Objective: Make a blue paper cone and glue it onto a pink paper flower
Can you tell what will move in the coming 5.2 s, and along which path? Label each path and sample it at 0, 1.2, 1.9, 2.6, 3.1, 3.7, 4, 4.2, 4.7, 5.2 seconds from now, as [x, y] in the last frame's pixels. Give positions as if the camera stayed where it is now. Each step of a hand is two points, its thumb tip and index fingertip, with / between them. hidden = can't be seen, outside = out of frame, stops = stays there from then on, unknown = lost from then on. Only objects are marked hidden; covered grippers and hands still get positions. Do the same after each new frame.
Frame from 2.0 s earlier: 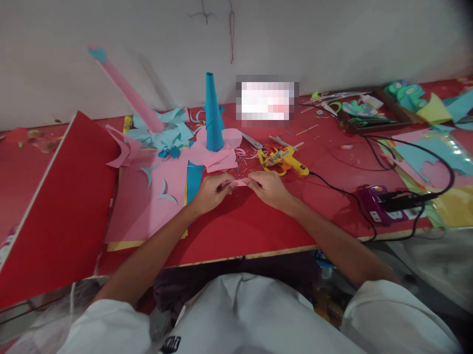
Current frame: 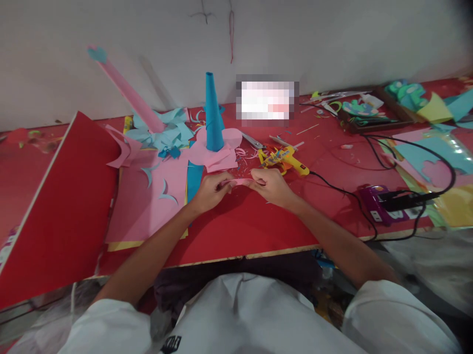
bunch of pink paper strips: [241, 182] [214, 160] [219, 162] [220, 162] [222, 164] [250, 175] [248, 178] [245, 179] [254, 176] [286, 156]
left hand: [237, 181]/[231, 190] [211, 166]/[211, 163] [213, 170]/[216, 161] [216, 168]/[217, 162] [220, 169]/[219, 166] [247, 186]/[243, 183] [246, 187]/[247, 178] [247, 190]/[248, 180] [249, 193]/[248, 191] [227, 173]/[232, 179]
right hand: [244, 183]/[265, 185] [249, 176]/[269, 184] [246, 179]/[266, 187] [244, 183]/[264, 188] [243, 183]/[263, 189] [243, 179]/[246, 180] [237, 188]/[244, 184] [238, 192]/[238, 182] [242, 187]/[252, 187] [269, 162]/[274, 160]

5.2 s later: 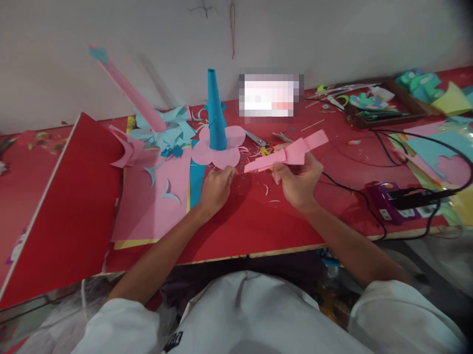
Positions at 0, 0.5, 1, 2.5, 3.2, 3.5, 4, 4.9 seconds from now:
bunch of pink paper strips: [290, 153] [260, 165] [244, 176] [246, 173] [249, 171] [248, 171] [246, 174] [244, 173]
left hand: [230, 172]/[234, 177] [252, 188]/[252, 165] [250, 186]/[245, 184] [248, 186]/[245, 163] [237, 170]/[234, 157] [234, 168]/[230, 156] [244, 181]/[244, 171] [245, 178]/[240, 177]
right hand: [272, 160]/[277, 158] [247, 178]/[262, 179] [237, 187]/[239, 173] [242, 185]/[249, 175] [245, 179]/[250, 170] [244, 179]/[250, 170] [242, 184]/[246, 176] [243, 180]/[245, 172]

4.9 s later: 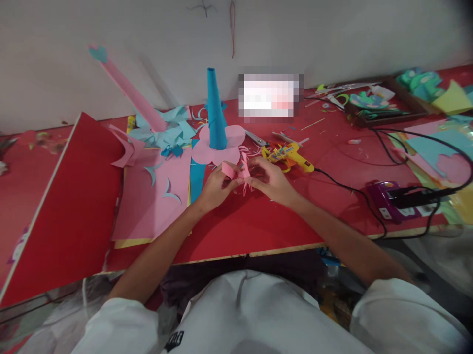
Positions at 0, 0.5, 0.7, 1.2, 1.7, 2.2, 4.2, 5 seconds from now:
bunch of pink paper strips: [244, 172] [245, 173] [243, 173] [246, 172] [244, 170] [242, 168] [187, 156] [191, 164]
left hand: [245, 178]/[240, 176] [246, 180]/[241, 176] [247, 183]/[242, 182] [242, 177]/[239, 176] [239, 172]/[235, 172] [231, 167]/[229, 172] [189, 149]/[192, 151] [216, 138]/[199, 108]
right hand: [243, 179]/[245, 171] [244, 177]/[244, 168] [244, 178]/[244, 171] [244, 176]/[244, 168] [245, 176]/[245, 163] [248, 173]/[245, 162] [263, 161]/[256, 161] [291, 167]/[298, 156]

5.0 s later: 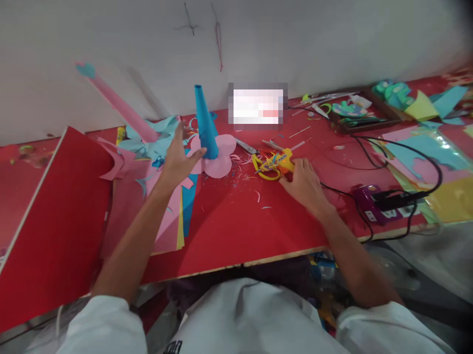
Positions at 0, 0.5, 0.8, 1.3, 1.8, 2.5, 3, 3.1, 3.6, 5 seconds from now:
blue paper cone on pink flower base: [208, 141] [216, 136] [226, 148] stops
yellow hot glue gun: [279, 162] [286, 130] [270, 135] [253, 155] [250, 155] [251, 155] [251, 156] [252, 155] stops
pink paper strip: hidden hidden hidden hidden hidden hidden [164, 156] [161, 160] [183, 162] [226, 175]
left hand: [207, 150]/[189, 121] [219, 136]/[211, 127] [232, 158]/[226, 140] [182, 162]/[183, 162] [193, 168]/[187, 172] [188, 165]/[186, 167] [162, 152]/[159, 154] [157, 151]/[154, 155] [182, 159]/[179, 157] [228, 182]/[230, 186]
right hand: [281, 174]/[288, 163] [277, 146]/[285, 141] [264, 145]/[271, 136] [257, 160]/[259, 153] [256, 162]/[253, 156] [261, 161]/[255, 157] [259, 161]/[257, 159] [258, 162]/[257, 160] [253, 162]/[258, 154] [256, 161]/[261, 151]

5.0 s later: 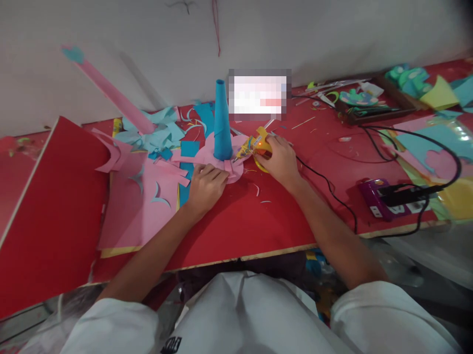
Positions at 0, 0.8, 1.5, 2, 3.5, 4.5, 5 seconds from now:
blue paper cone on pink flower base: [222, 140] [222, 140] [222, 140] [222, 140] [222, 140] [222, 140] [218, 123]
yellow hot glue gun: [254, 146] [249, 149] [251, 148] [251, 147] [247, 149] [268, 135] [280, 127]
pink paper strip: [224, 168] [234, 179] [236, 182] [233, 183] [233, 184] [230, 179] [237, 169]
left hand: [225, 175]/[228, 179] [234, 184]/[231, 179] [236, 191]/[237, 187] [231, 189]/[234, 182] [231, 189]/[234, 186] [219, 133]/[211, 118] [222, 112]/[215, 104]
right hand: [256, 154]/[261, 143] [248, 156]/[254, 149] [251, 154]/[257, 146] [250, 156]/[258, 147] [253, 155]/[255, 146] [260, 144]/[270, 140] [268, 136]/[279, 134]

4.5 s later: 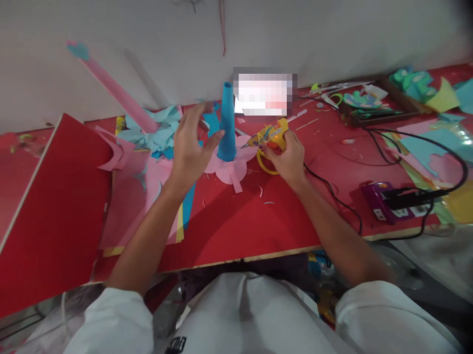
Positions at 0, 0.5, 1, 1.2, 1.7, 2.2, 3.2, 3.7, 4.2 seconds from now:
blue paper cone on pink flower base: [227, 142] [224, 124] [223, 137] [224, 141] stops
yellow hot glue gun: [272, 136] [285, 129] [278, 133] [261, 148] [251, 154] [253, 155] [254, 155] [263, 149] [260, 152]
pink paper strip: [235, 180] [243, 170] [249, 149] hidden hidden hidden hidden hidden hidden
left hand: [225, 134]/[218, 118] [229, 113]/[222, 105] [236, 117]/[216, 104] [236, 119]/[220, 111] [238, 120]/[221, 121] [237, 121]/[223, 120] [238, 120]/[224, 122] [172, 140]/[176, 146] [193, 161]/[185, 160]
right hand: [264, 145]/[274, 141] [273, 137]/[284, 136] [265, 146]/[277, 139] [257, 154]/[266, 143] [259, 163]/[257, 148] [258, 161]/[259, 148] [263, 163]/[258, 151] [257, 156]/[264, 143] [258, 158]/[262, 146]

